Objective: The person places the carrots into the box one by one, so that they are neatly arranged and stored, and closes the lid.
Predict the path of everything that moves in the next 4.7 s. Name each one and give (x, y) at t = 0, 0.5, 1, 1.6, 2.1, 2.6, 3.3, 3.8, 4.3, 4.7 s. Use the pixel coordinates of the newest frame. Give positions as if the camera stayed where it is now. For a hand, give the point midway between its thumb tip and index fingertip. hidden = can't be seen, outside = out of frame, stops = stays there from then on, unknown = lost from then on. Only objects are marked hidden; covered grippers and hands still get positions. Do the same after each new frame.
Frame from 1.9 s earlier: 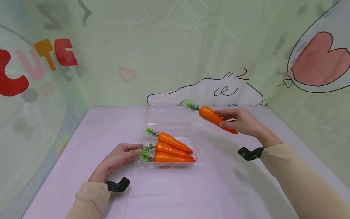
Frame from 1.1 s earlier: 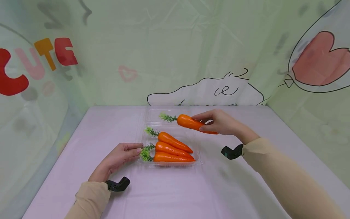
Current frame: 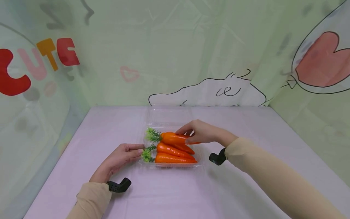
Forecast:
right hand: (189, 139) (186, 139) (184, 141) (186, 141) (190, 139) (200, 133) (210, 127) (209, 122) (205, 122) (202, 122)

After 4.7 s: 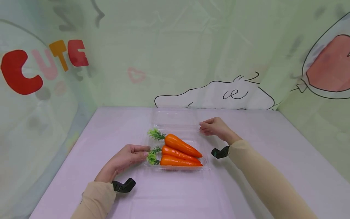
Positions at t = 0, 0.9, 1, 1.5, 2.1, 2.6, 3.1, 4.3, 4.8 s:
clear plastic box with hinged lid: (177, 144) (177, 143) (178, 142) (177, 137) (177, 135) (177, 139) (177, 142) (178, 146) (178, 148)
left hand: (158, 152) (159, 152) (159, 152) (159, 152) (159, 152) (159, 152) (157, 149) (154, 131) (154, 146)
right hand: (208, 125) (207, 124) (207, 124) (208, 122) (209, 124) (211, 127) (211, 129) (213, 132) (214, 132)

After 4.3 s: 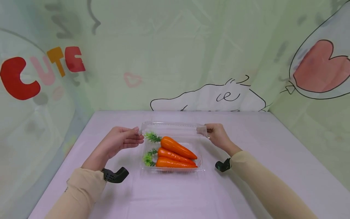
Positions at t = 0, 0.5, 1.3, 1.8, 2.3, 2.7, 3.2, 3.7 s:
left hand: (149, 133) (150, 147) (148, 166) (151, 168) (152, 169) stops
right hand: (207, 133) (208, 133) (211, 139) (216, 159) (211, 170) stops

